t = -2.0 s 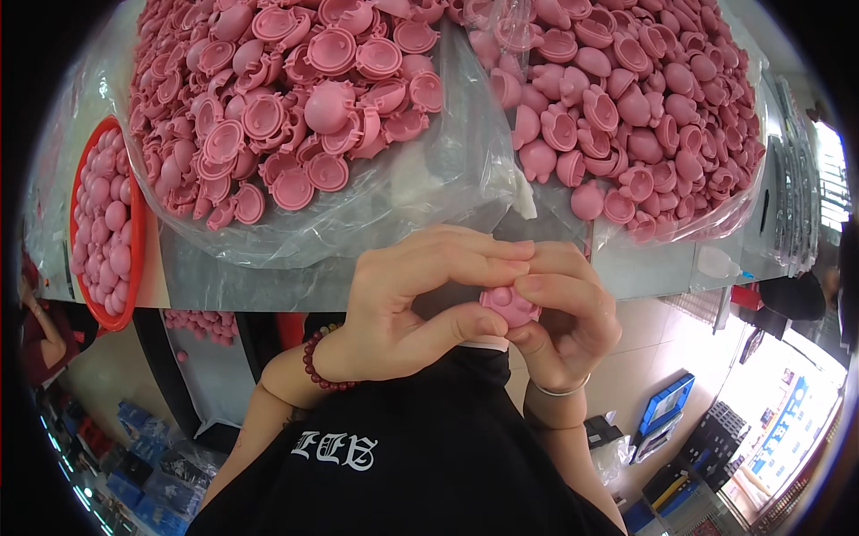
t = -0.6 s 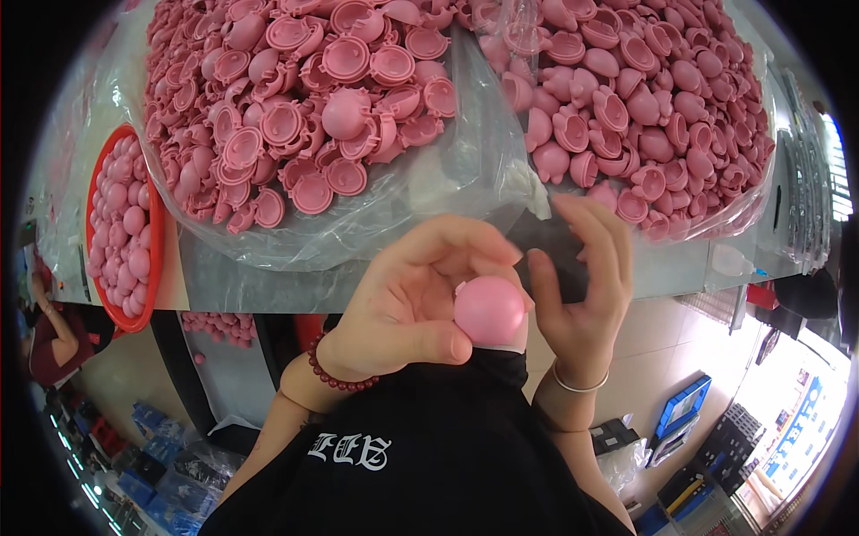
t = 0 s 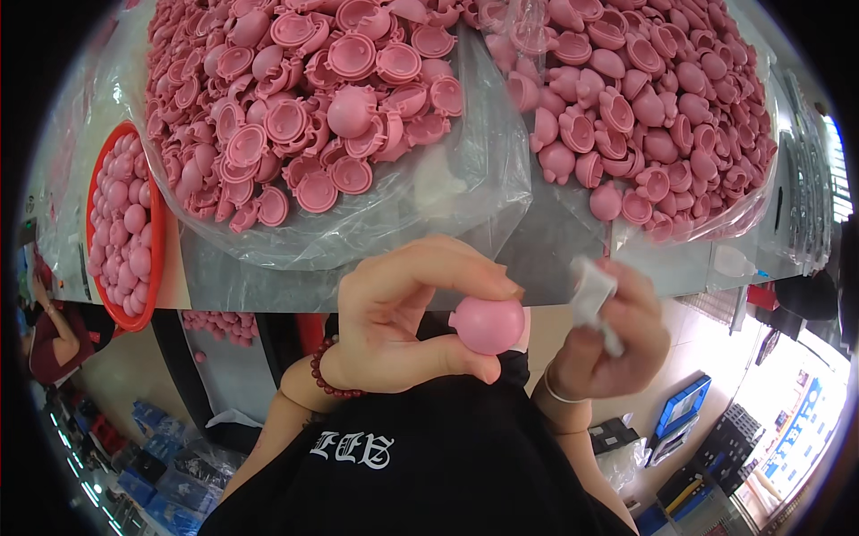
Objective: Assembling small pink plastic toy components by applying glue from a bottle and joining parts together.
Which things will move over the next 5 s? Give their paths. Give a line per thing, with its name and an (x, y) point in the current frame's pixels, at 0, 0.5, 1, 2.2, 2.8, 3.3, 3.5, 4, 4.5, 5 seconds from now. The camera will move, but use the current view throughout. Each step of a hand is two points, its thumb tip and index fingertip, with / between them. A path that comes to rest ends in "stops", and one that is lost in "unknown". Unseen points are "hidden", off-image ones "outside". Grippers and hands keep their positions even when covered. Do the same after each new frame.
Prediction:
assembled pink plastic toy: (489, 324) (481, 319) (384, 319) hidden hidden hidden hidden hidden hidden hidden
small white tissue: (593, 300) (496, 315) (500, 229) (509, 225) stops
glue bottle with blue needle tip: (732, 263) (732, 263) (732, 263) (635, 327) (643, 329) (606, 396) (620, 398) (633, 384) (712, 335) (734, 264)
pink round rimmed half-shell: hidden hidden hidden (496, 298) (495, 305) (501, 305) (502, 311) (503, 320) (494, 300) (490, 297)
left hand: (492, 384)/(497, 289) (493, 337)/(490, 284) (406, 369)/(357, 278) (457, 310)/(478, 295) (481, 345)/(494, 247) (477, 346)/(500, 264) (485, 352)/(500, 267) (491, 372)/(497, 280) (474, 344)/(490, 256) (482, 343)/(489, 254)
right hand: (571, 293)/(595, 293) (510, 346)/(508, 331) (542, 261)/(535, 234) (665, 354)/(619, 292) (647, 381)/(663, 267) (599, 493)/(594, 349) (617, 492)/(607, 348) (631, 476)/(631, 334) (722, 368)/(735, 307) (725, 271)/(752, 287)

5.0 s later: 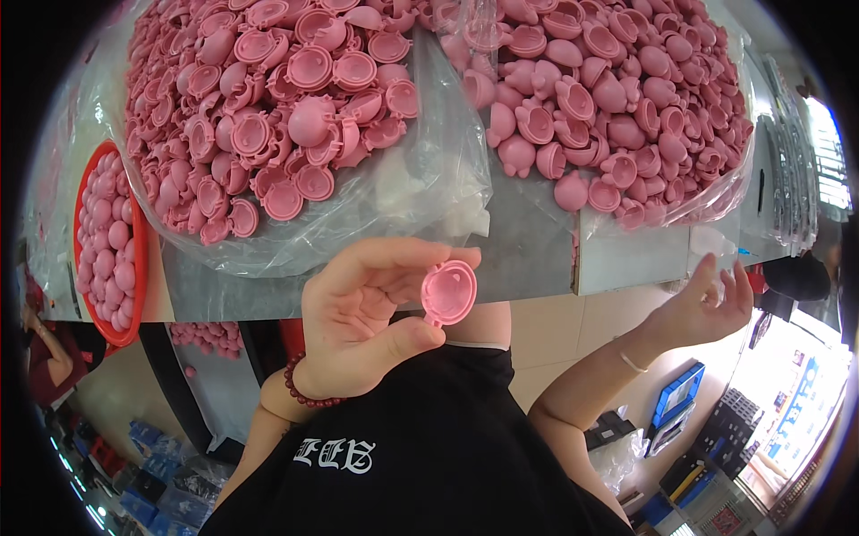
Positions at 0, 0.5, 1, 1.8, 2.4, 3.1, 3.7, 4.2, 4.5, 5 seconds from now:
glue bottle with blue needle tip: (713, 243) (713, 243) (713, 243) (713, 243) (713, 243) (612, 273) (576, 286) (508, 358) (552, 349) (601, 323)
pink round rimmed half-shell: (448, 292) (440, 297) (469, 314) (455, 290) (408, 310) (100, 232) hidden hidden hidden hidden
pink shell cap with bumps: (570, 192) (521, 239) (496, 331) (449, 308) (396, 288) (102, 221) hidden hidden hidden hidden
pink round rimmed half-shell: (243, 218) (243, 218) (243, 218) (243, 218) (243, 218) (243, 218) (247, 214) (427, 294) (460, 307) (462, 305)
left hand: (443, 339)/(445, 249) (437, 343)/(419, 247) (463, 357)/(460, 276) (459, 335)/(460, 256) (365, 335)/(440, 267) (122, 238)/(105, 218) (258, 225)/(240, 218) (438, 334)/(424, 283) (455, 339)/(475, 272) (443, 351)/(463, 260)
right hand: (707, 255)/(736, 269) (531, 254)/(544, 232) (478, 356)/(507, 290) (575, 329)/(598, 311) (716, 234)/(734, 250) (627, 300)/(596, 224) (599, 322)/(562, 225) (548, 431)/(488, 321) (583, 412)/(531, 312) (624, 378)/(615, 269)

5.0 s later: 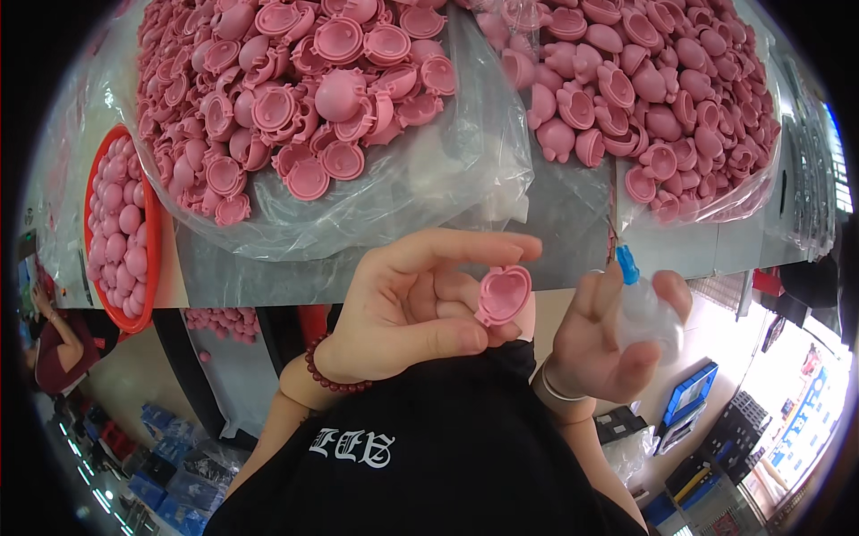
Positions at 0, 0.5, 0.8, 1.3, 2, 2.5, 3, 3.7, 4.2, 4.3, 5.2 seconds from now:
glue bottle with blue needle tip: (647, 319) (625, 380) (640, 374) (656, 360) (733, 296) (743, 245) (743, 245) (743, 245) (743, 245) (743, 245) (747, 277)
pink round rimmed half-shell: (505, 295) (511, 294) (513, 297) (517, 301) (498, 288) (488, 305) (488, 289) (508, 291) (503, 266) (499, 275) (461, 298)
pink shell cap with bumps: (639, 185) (639, 185) (639, 185) (639, 185) (639, 185) (639, 185) (589, 237) (533, 296) (496, 286) (493, 294) (462, 323)
left hand: (481, 342)/(506, 248) (486, 331)/(512, 249) (488, 331)/(515, 251) (491, 340)/(519, 260) (478, 323)/(506, 238) (453, 327)/(499, 244) (469, 319)/(477, 224) (498, 328)/(507, 248) (514, 353)/(507, 240) (511, 360)/(508, 250) (442, 378)/(491, 248)
right hand: (662, 375)/(656, 264) (623, 465)/(608, 326) (640, 459)/(625, 323) (662, 447)/(640, 312) (751, 334)/(762, 287) (745, 255)/(771, 283) (599, 236)/(610, 213) (520, 318)/(553, 272) (518, 310)/(534, 309) (568, 311)/(587, 312) (757, 277)/(749, 252)

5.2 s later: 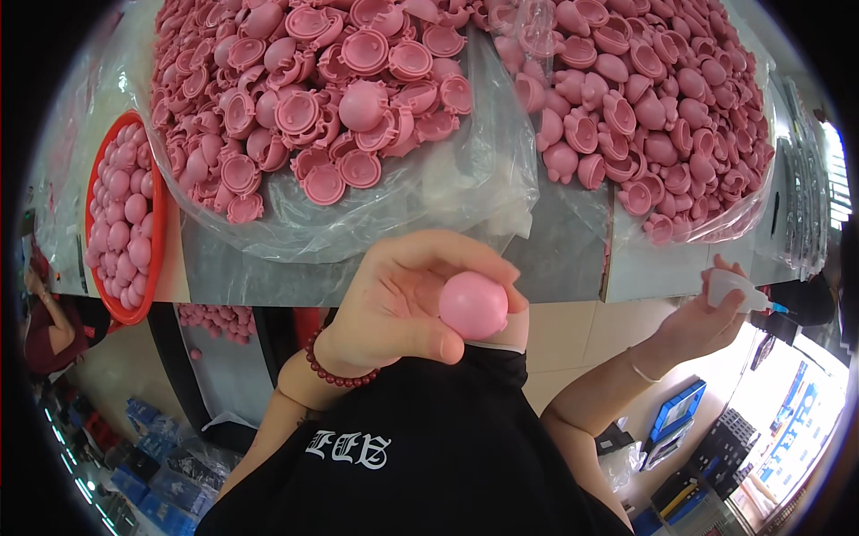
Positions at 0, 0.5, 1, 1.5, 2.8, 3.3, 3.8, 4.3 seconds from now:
glue bottle with blue needle tip: (734, 291) (669, 295) (651, 301) (607, 323) (626, 391) (645, 379) (687, 374) (730, 256)
pink round rimmed half-shell: (472, 306) (93, 222) hidden hidden hidden hidden hidden hidden
pink shell cap with bumps: (482, 324) (98, 210) hidden hidden hidden hidden hidden hidden
pink round rimmed half-shell: (246, 208) (246, 208) (252, 207) (455, 327) (513, 305) (516, 317) (503, 304) (492, 304)
left hand: (451, 380)/(498, 260) (108, 222)/(93, 202) (245, 223)/(228, 214) (441, 343)/(431, 321) (498, 347)/(510, 265) (509, 370)/(506, 275) (493, 347)/(492, 268) (487, 349)/(487, 255)
right hand: (745, 290)/(737, 267) (677, 309)/(658, 254) (654, 321)/(642, 261) (635, 351)/(579, 286) (617, 484)/(608, 348) (650, 460)/(630, 318) (693, 416)/(707, 325) (735, 261)/(752, 273)

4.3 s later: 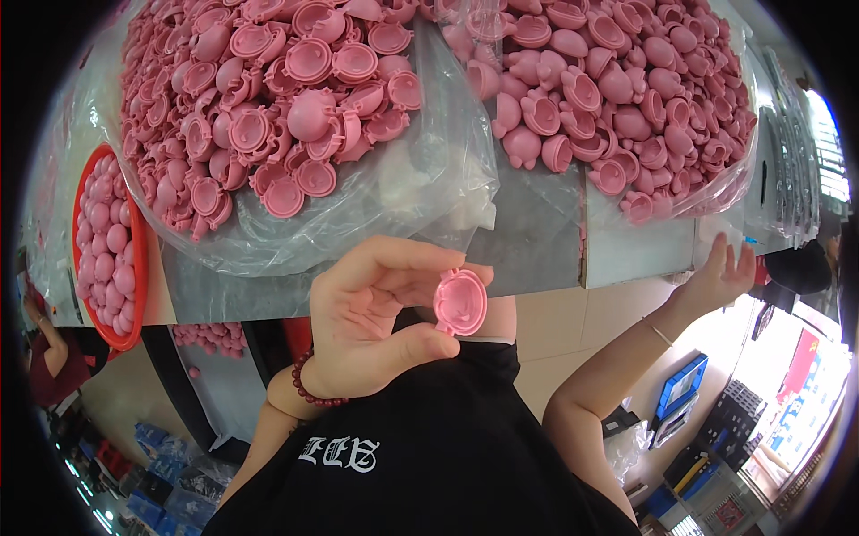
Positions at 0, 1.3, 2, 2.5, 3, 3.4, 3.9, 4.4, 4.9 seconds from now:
glue bottle with blue needle tip: (718, 236) (718, 236) (718, 236) (718, 236) (660, 278) (558, 256) (544, 226) (556, 241) (588, 259)
pink round rimmed half-shell: (460, 301) (465, 299) (461, 270) (437, 303) (415, 321) (385, 324) (411, 320) (416, 326) (384, 304)
pink shell cap with bumps: (608, 177) (488, 294) (450, 289) (410, 289) (414, 333) (374, 344) (406, 321) (402, 322) (361, 298)
left hand: (457, 348)/(450, 252) (459, 337)/(461, 258) (470, 329)/(467, 239) (432, 366)/(454, 271) (397, 376)/(420, 279) (371, 401)/(414, 299) (432, 388)/(414, 285) (449, 372)/(418, 301) (418, 330)/(369, 267)
right hand: (726, 238)/(746, 250) (488, 321)/(504, 256) (534, 315)/(553, 303) (724, 236)/(744, 252) (672, 286)/(661, 232) (556, 270)/(544, 216) (523, 225)/(524, 207) (564, 244)/(538, 218) (624, 274)/(568, 226)

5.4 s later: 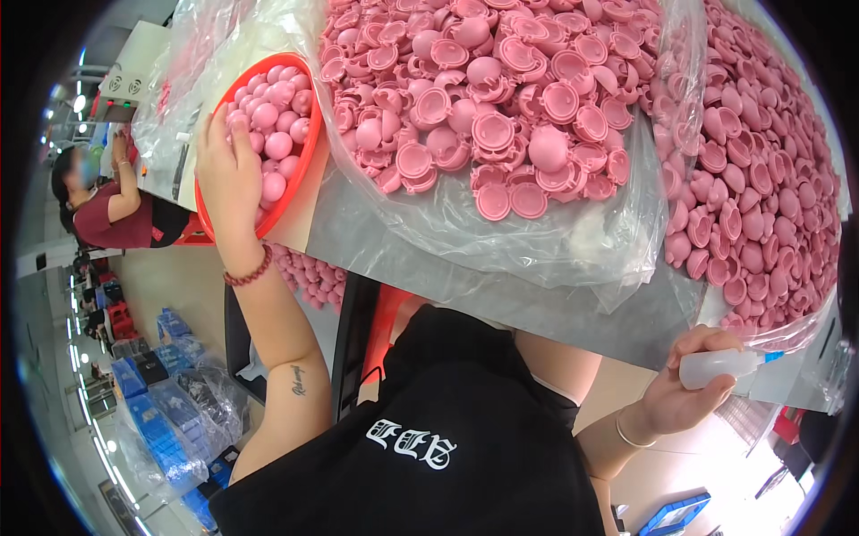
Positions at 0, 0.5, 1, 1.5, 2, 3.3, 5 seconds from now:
glue bottle with blue needle tip: (718, 366) (708, 387) (658, 392) (666, 384) (721, 404) (696, 423) (781, 367)
pink round rimmed half-shell: (419, 180) (415, 177) (590, 330) (608, 338) (614, 343) (616, 348) (602, 336)
pink shell cap with bumps: (734, 291) (734, 291) (734, 291) (734, 291) (734, 291) (734, 291) (661, 311)
left hand: (246, 116)/(238, 102) (426, 178)/(411, 168) (578, 329)/(569, 317) (599, 372)/(614, 308) (588, 367)/(628, 308) (600, 382)/(620, 312) (579, 369)/(605, 294)
right hand: (737, 386)/(710, 341) (723, 407)/(701, 364) (664, 424)/(650, 359) (651, 411)/(658, 348) (712, 450)/(749, 359) (677, 493)/(697, 386) (654, 330)/(662, 308)

